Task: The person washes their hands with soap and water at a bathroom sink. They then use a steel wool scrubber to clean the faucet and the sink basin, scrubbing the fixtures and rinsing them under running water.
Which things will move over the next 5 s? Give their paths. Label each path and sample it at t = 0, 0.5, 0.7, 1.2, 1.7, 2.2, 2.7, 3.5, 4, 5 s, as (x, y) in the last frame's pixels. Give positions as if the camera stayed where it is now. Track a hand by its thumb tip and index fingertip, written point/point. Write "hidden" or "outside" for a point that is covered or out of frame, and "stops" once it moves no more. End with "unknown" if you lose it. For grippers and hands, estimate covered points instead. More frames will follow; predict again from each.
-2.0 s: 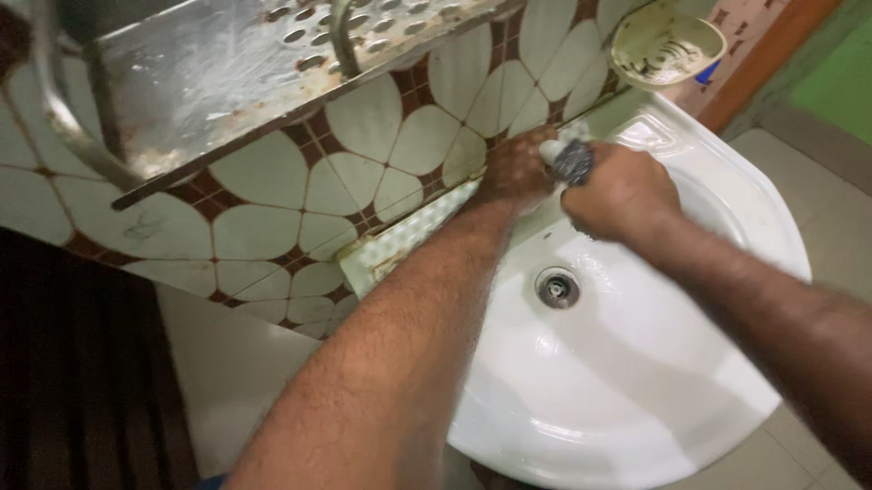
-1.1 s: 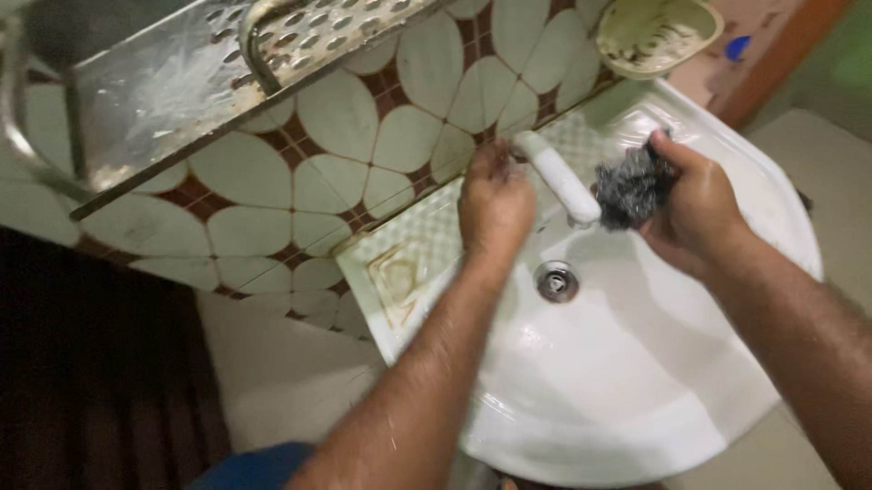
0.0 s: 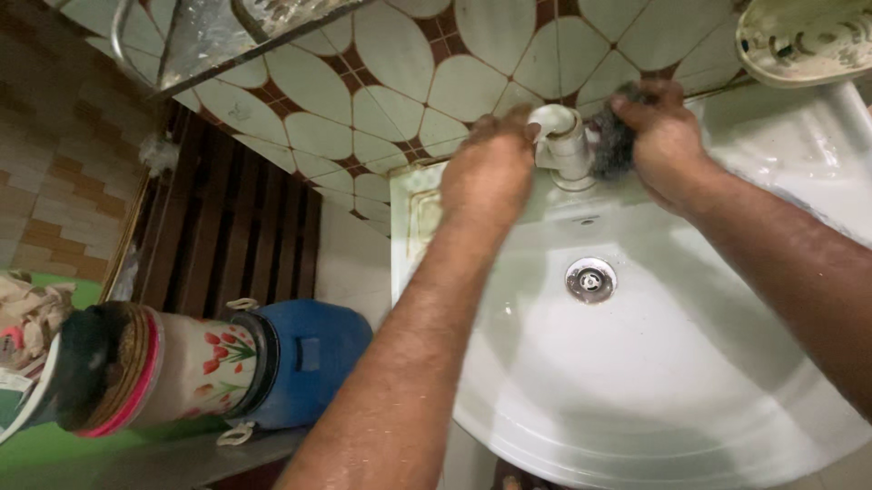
steel wool scrubber: (614, 136) (580, 143) (583, 156) (559, 140) (603, 153) (576, 160) (592, 151) (617, 155) (588, 140) (585, 162)
white swivel faucet spout: (545, 122) (551, 116) (555, 120) (548, 120) (559, 126) (560, 128) (568, 126) (583, 127) (582, 114) (574, 136)
left hand: (542, 127)/(523, 109) (550, 106)/(529, 118) (546, 122)/(533, 118) (534, 105)/(524, 129) (542, 105)/(528, 133) (542, 97)/(529, 137) (545, 98)/(536, 125) (564, 94)/(553, 129) (558, 105)/(554, 108) (553, 115)/(547, 131)
right hand: (624, 98)/(632, 88) (573, 164)/(599, 116) (575, 158)/(600, 130) (560, 153)/(578, 114) (587, 110)/(585, 117) (574, 154)/(593, 133) (614, 112)/(599, 125) (622, 118)/(605, 116) (552, 130)/(596, 121) (561, 152)/(603, 145)

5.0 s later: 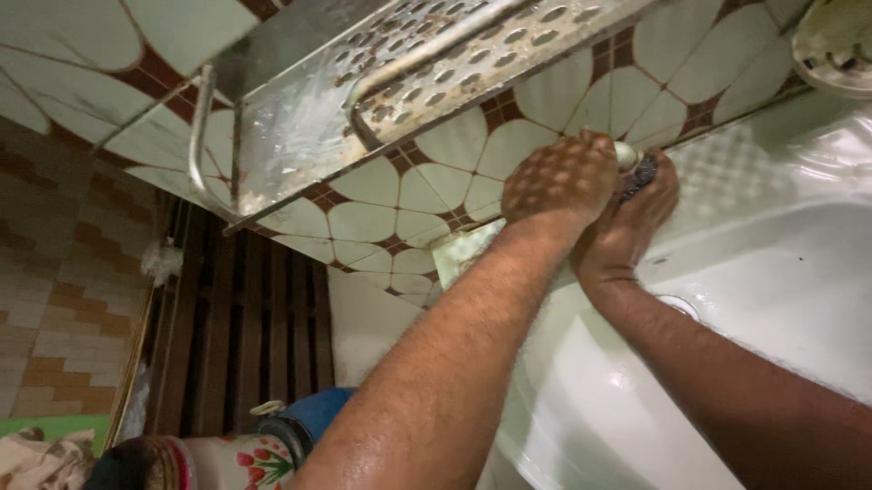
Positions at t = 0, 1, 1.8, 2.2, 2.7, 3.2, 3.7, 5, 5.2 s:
steel wool scrubber: (638, 177) (628, 191) (692, 187) (757, 226) (808, 263) (732, 295) (696, 269) (667, 180) (676, 179)
white swivel faucet spout: (623, 154) (634, 157) (615, 173) (664, 194) (832, 225) outside (817, 47) (766, 83) (754, 78)
left hand: (600, 138)/(588, 152) (594, 150)/(583, 175) (611, 151)/(584, 174) (627, 189)/(601, 162) (722, 204)/(767, 168) (857, 165)/(845, 119) (747, 76)/(689, 58) (678, 132)/(646, 117) (673, 128)/(637, 118)
right hand: (612, 172)/(652, 155) (621, 190)/(650, 166) (744, 153)/(686, 151) (837, 190)/(729, 183) (868, 228)/(783, 213) (748, 245)/(718, 256) (729, 213)/(694, 229) (635, 205)/(671, 145) (651, 197)/(693, 147)

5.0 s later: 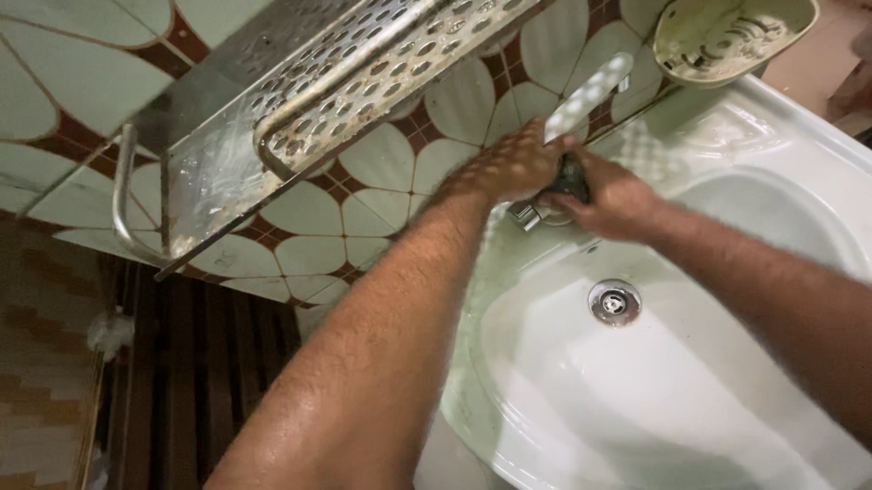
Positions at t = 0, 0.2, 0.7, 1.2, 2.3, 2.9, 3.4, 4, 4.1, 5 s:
steel wool scrubber: (570, 178) (576, 177) (560, 180) (574, 161) (619, 188) (604, 187) (562, 164) (561, 173) (569, 170) (569, 166)
white swivel faucet spout: (586, 98) (580, 94) (583, 77) (581, 81) (652, 99) stops
left hand: (562, 137)/(539, 128) (559, 135)/(533, 129) (566, 114)/(539, 135) (576, 115)/(557, 135) (568, 187)/(538, 184) (556, 158)/(557, 191) (592, 204)/(592, 190) (605, 197)/(573, 207) (604, 192)/(576, 206) (594, 211)/(578, 204)
right hand: (548, 206)/(566, 147) (559, 196)/(583, 147) (550, 187)/(584, 151) (588, 134)/(573, 136) (654, 147)/(620, 157) (620, 133)/(601, 149) (536, 165)/(570, 115) (527, 171)/(563, 128) (537, 170)/(570, 128) (538, 189)/(599, 145)

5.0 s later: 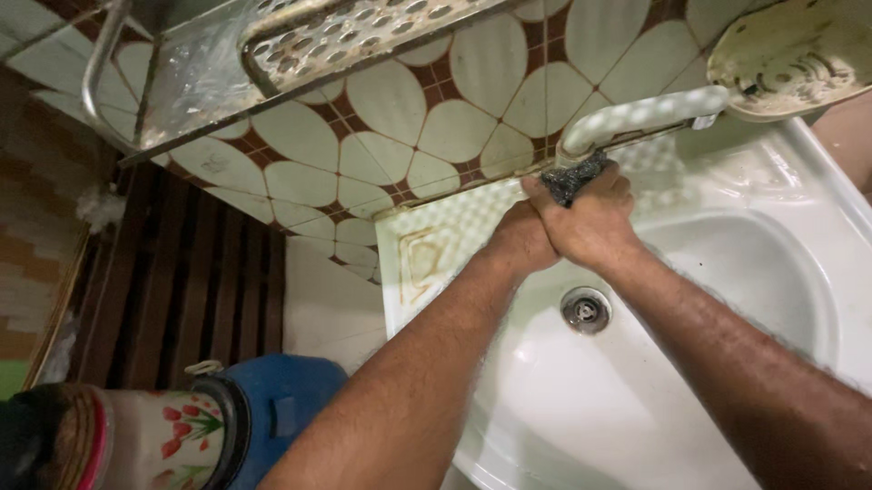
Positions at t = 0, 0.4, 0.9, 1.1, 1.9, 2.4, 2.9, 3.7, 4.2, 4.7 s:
steel wool scrubber: (572, 177) (593, 169) (594, 157) (602, 156) (601, 154) (673, 202) (604, 165) (585, 188) (639, 224) (576, 196)
left hand: (580, 229)/(568, 217) (585, 219)/(556, 177) (588, 220)/(566, 199) (592, 223)/(565, 199) (597, 226)/(575, 198) (590, 211)/(563, 175) (593, 215)/(567, 187) (584, 211)/(581, 185) (578, 208)/(570, 173) (589, 222)/(576, 207)
right hand: (534, 190)/(608, 166) (567, 181)/(592, 146) (552, 166)/(586, 143) (558, 161)/(586, 144) (557, 156)/(597, 136) (642, 158)/(641, 157) (573, 178)/(632, 138) (592, 209)/(598, 167) (632, 238)/(643, 206) (592, 212)/(594, 181)

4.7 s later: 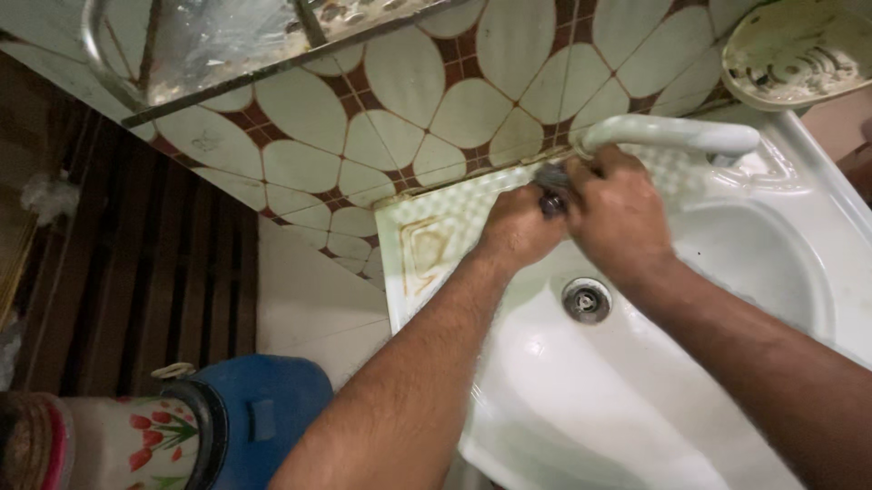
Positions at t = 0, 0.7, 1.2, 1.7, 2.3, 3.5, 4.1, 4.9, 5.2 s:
steel wool scrubber: (555, 181) (539, 178) (549, 184) (600, 190) (544, 179) (571, 170) (576, 178) (583, 177) (573, 179)
left hand: (566, 208)/(552, 195) (561, 227)/(548, 209) (558, 210)/(549, 202) (572, 203)/(552, 182) (567, 203)/(556, 196) (597, 195)/(571, 188) (600, 202)/(575, 195) (604, 204)/(574, 192) (599, 208)/(568, 199)
right hand: (570, 196)/(571, 167) (556, 206)/(564, 174) (576, 207)/(562, 177) (600, 211)/(606, 175) (566, 186)/(566, 171) (570, 189)/(591, 167) (592, 178)/(604, 171) (597, 174)/(611, 166) (583, 175)/(599, 166)

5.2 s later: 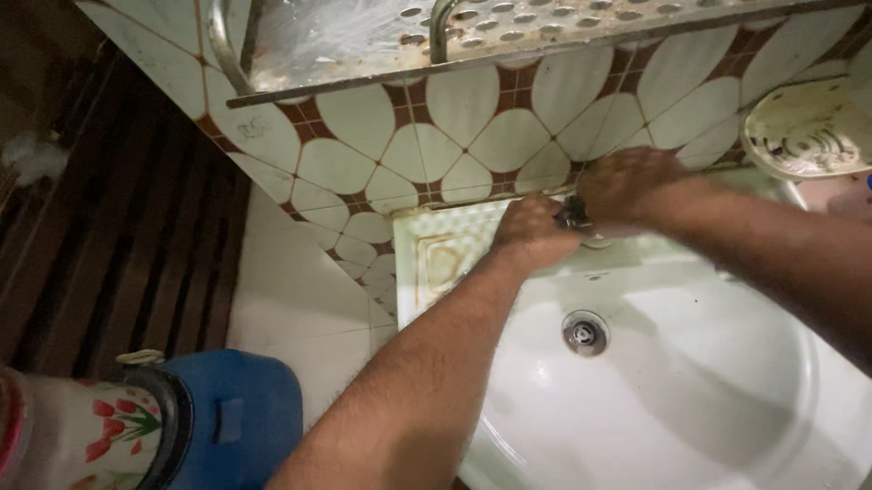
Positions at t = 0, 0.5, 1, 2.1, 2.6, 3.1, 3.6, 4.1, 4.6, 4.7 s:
steel wool scrubber: (575, 210) (582, 212) (592, 214) hidden (596, 192) (596, 197) (595, 202) (592, 184) stops
left hand: (596, 240)/(565, 228) (593, 244)/(564, 221) (601, 241)/(561, 236) (607, 233)/(589, 225) (600, 233)/(584, 210) (604, 239)/(587, 218) (602, 230)/(588, 210) (611, 230)/(598, 208) (618, 229)/(583, 199) (618, 224)/(580, 193)
right hand: (586, 207)/(600, 201) (604, 214)/(614, 212) (611, 217)/(603, 215) (602, 204)/(603, 205) (595, 217)/(603, 208) (587, 210)/(601, 211) (600, 202)/(605, 205) (594, 201)/(601, 201) (627, 191)/(637, 182) (622, 186)/(627, 177)

